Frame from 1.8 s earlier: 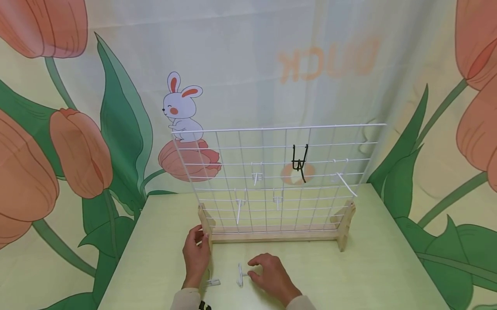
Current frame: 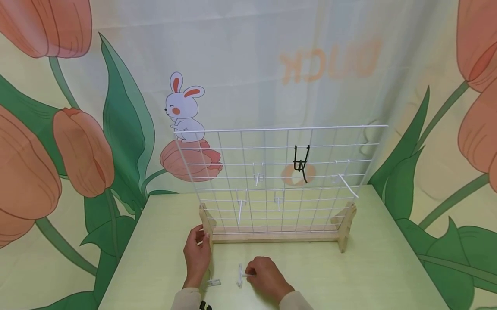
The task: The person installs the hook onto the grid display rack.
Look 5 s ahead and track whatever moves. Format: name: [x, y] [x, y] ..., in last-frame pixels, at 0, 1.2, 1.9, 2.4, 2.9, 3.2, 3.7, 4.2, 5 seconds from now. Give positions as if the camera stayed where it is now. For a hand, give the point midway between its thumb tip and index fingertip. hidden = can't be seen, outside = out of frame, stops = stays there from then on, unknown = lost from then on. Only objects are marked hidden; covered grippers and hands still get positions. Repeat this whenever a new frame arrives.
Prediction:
white metal hook: [241, 276] [242, 275] [242, 263] [239, 256] [233, 250] [232, 245] [229, 228] [224, 214] [222, 196]
right hand: [247, 268] [247, 264] [248, 253] [243, 247] [240, 242] [238, 238] [235, 224] [230, 212] [225, 195]

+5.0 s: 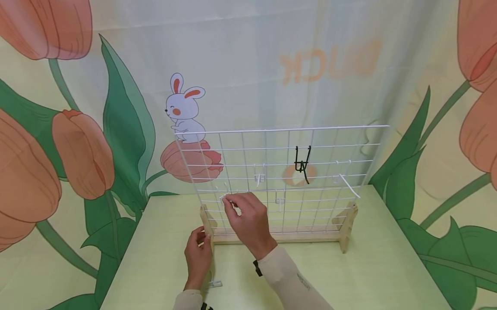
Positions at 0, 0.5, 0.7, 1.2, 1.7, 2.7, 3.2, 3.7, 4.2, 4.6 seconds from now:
white metal hook: [223, 197] [222, 188] [222, 186] [221, 187] stops
right hand: [226, 196] [223, 189] [223, 187] [219, 188] [218, 192] [220, 202] [223, 215] [224, 227] [221, 244] [220, 256]

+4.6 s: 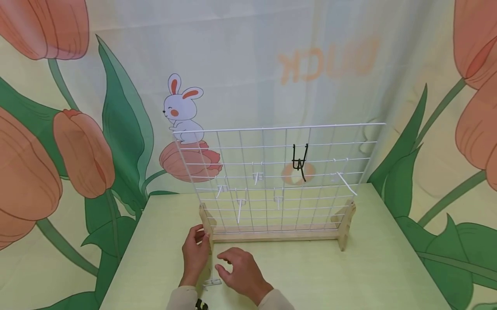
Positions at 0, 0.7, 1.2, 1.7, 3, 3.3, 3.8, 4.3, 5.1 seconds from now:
white metal hook: [214, 282] [214, 282] [210, 281] [212, 281] [220, 286] stops
right hand: [219, 254] [220, 269] [218, 270] [222, 271] [228, 282] [226, 285] [228, 274] [228, 271] [226, 275]

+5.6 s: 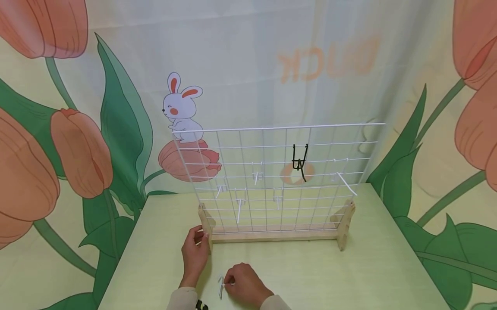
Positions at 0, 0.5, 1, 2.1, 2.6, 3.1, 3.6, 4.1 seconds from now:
white metal hook: [221, 287] [222, 286] [224, 281] [225, 254] [234, 245] [246, 238] [255, 228] [255, 222]
right hand: [227, 275] [227, 272] [228, 266] [231, 244] [239, 235] [250, 229] [256, 221] [256, 214]

